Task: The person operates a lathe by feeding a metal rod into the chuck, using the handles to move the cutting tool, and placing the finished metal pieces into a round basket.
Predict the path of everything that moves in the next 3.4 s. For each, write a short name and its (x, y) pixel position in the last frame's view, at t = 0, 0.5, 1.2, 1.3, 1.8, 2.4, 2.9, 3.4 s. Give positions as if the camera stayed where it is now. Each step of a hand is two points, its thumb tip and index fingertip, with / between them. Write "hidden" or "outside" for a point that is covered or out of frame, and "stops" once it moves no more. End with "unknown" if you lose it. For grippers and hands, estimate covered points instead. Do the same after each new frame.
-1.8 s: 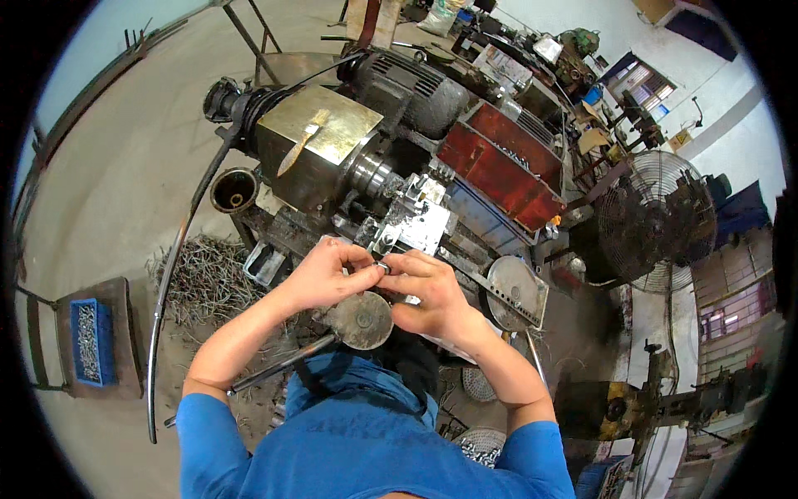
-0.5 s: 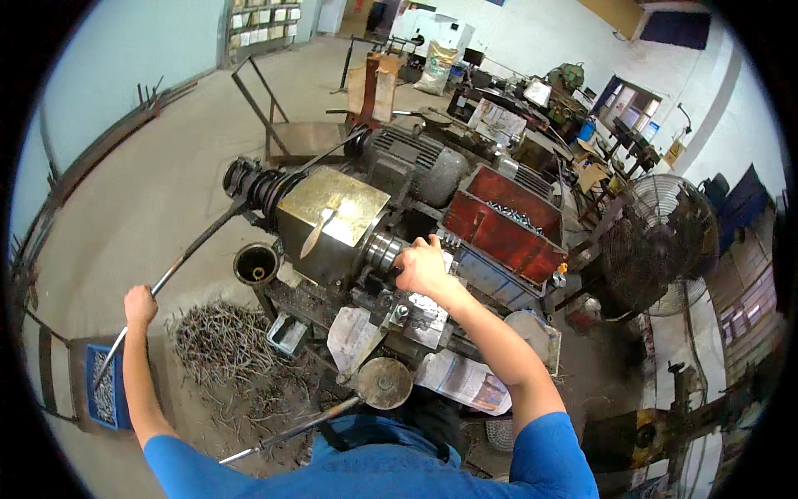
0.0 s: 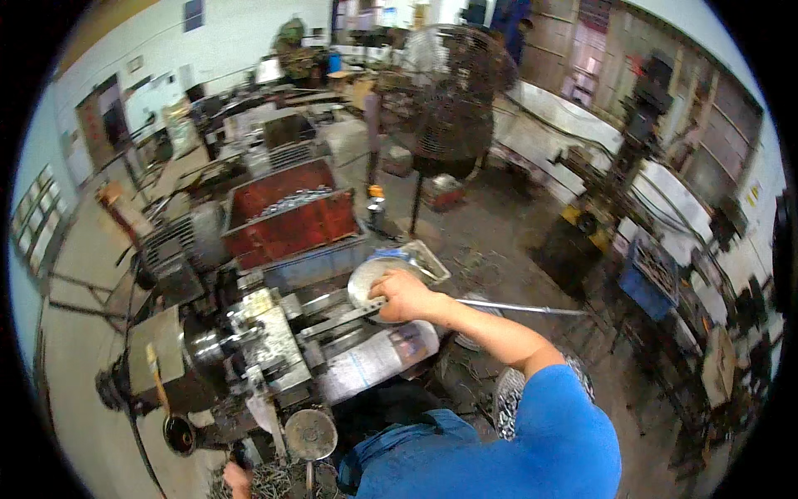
long curved metal lever: (142, 454) (142, 454) (142, 454) (142, 454) (142, 454) (146, 477) (176, 489) (168, 479)
chrome feed lever with large wheel: (517, 308) (502, 313) (469, 360) (478, 343) (493, 301) stops
small shiny metal piece: (231, 338) (231, 338) (231, 338) (231, 338) (231, 338) (231, 338) (239, 270) (257, 191)
left hand: (240, 469)/(232, 469) (224, 482)/(217, 483) (230, 492)/(229, 493) (229, 481)/(225, 482) (253, 453)/(249, 463) (157, 480)/(152, 479) outside outside
right hand: (385, 313)/(372, 301) (508, 325)/(511, 318) (491, 389)/(493, 373) (506, 366)/(506, 348) (485, 318)/(482, 295) (253, 352)/(243, 342) (239, 357)/(237, 351) (272, 258)/(254, 232)

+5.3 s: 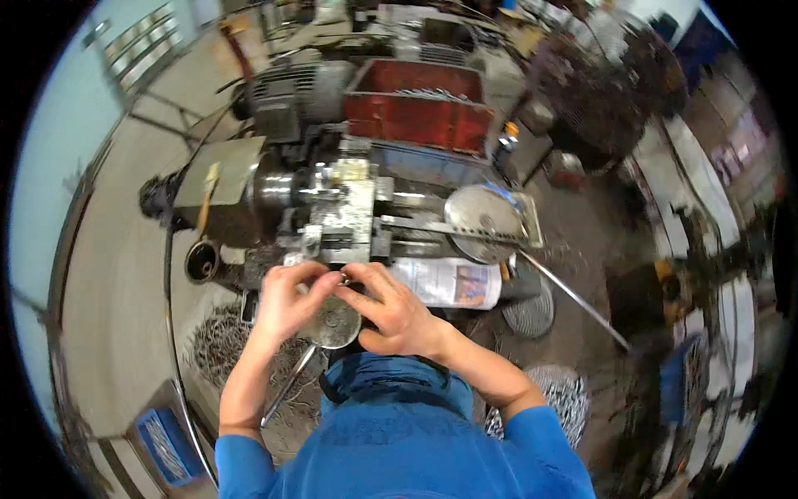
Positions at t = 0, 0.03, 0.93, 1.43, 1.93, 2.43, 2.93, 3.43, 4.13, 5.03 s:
long curved metal lever: (170, 337) (170, 337) (170, 337) (166, 300) (180, 320) (143, 324) (153, 315) stops
chrome feed lever with large wheel: (575, 297) (575, 297) (575, 297) (575, 297) (575, 297) (575, 297) (575, 297) (558, 311) (526, 323) (580, 293)
small shiny metal piece: (343, 278) (339, 275) (292, 264) (308, 183) (305, 184) (302, 186) stops
left hand: (330, 277)/(323, 273) (336, 279)/(328, 276) (292, 272)/(289, 281) (190, 304)/(180, 293) (192, 363)/(183, 363) (144, 331)/(136, 323) (246, 316)/(246, 311) (231, 330)/(228, 323) (234, 334)/(231, 331) (247, 316)/(237, 313)
right hand: (371, 329)/(348, 289) (368, 328)/(344, 290) (325, 297)/(300, 284) (323, 208)/(313, 197) (321, 202)/(310, 194) (319, 201)/(305, 189) (504, 236)/(496, 212) (564, 340)/(573, 334) (527, 367)/(538, 360) (448, 223)/(442, 199)

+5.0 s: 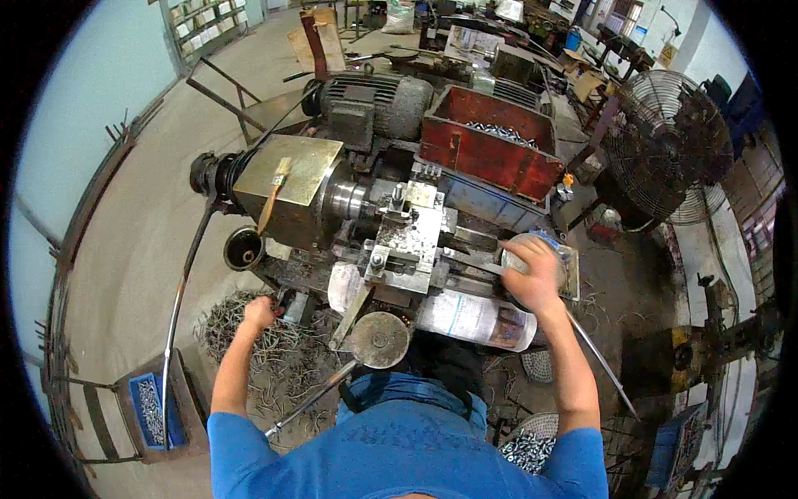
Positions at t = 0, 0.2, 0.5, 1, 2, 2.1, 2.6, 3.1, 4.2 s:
long curved metal lever: (182, 279) (184, 281) (186, 294) (198, 298) (197, 260) (198, 253) (200, 255) (220, 327) (198, 308)
small shiny metal piece: hidden hidden hidden hidden hidden hidden (531, 437) (454, 323) (374, 202)
left hand: (277, 309)/(267, 303) (195, 273)/(191, 268) (175, 308)/(179, 324) (197, 317)/(197, 332) (200, 282)/(197, 290) (201, 277)/(198, 285) (203, 284)/(195, 285) (377, 297)/(385, 301) (203, 299)/(197, 302)
right hand: (508, 273)/(508, 250) (390, 229)/(387, 212) (377, 225)/(376, 215) (372, 224)/(371, 217) (582, 378)/(588, 366) (559, 419)/(564, 413) (528, 444)/(534, 439) (467, 372)/(457, 336) (390, 224)/(385, 213)

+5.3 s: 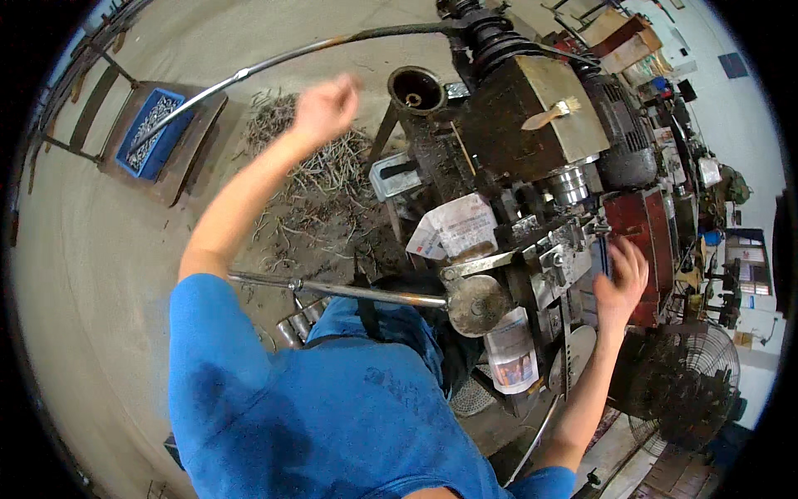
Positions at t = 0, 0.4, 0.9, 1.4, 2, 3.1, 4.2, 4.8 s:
long curved metal lever: (327, 44) (327, 44) (327, 44) (327, 44) (327, 44) (327, 44) (354, 83) (338, 46)
chrome feed lever with large wheel: (535, 442) (535, 442) (531, 445) (497, 423) (499, 427) (537, 449) stops
lathe tool carriage: (557, 262) (557, 262) (538, 244) (536, 230) (529, 222) (563, 257) stops
small shiny metal piece: (575, 211) (575, 211) (575, 211) (575, 211) (575, 211) (575, 211) (690, 289) hidden
left hand: (360, 107)/(354, 90) (372, 141)/(374, 136) (376, 156)/(381, 153) (320, 165)/(320, 159) (351, 161)/(351, 157) (380, 126)/(379, 112) (327, 103)/(322, 102) (311, 70)/(313, 69)
right hand: (604, 276)/(612, 251) (563, 407)/(574, 396) (533, 438)/(550, 431) (467, 442)/(475, 445) (475, 442)/(486, 445) (580, 272)/(595, 256) (659, 311)/(679, 291) (421, 446)/(427, 443)

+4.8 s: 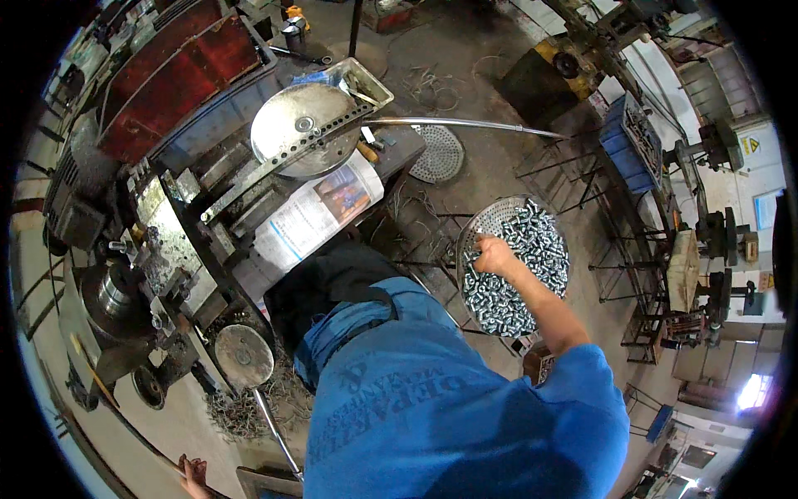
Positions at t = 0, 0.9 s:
small shiny metal piece: (475, 249) (332, 230)
left hand: (182, 459)/(181, 453) (171, 411)/(157, 400)
right hand: (480, 258)/(479, 247) (364, 281)/(336, 244)

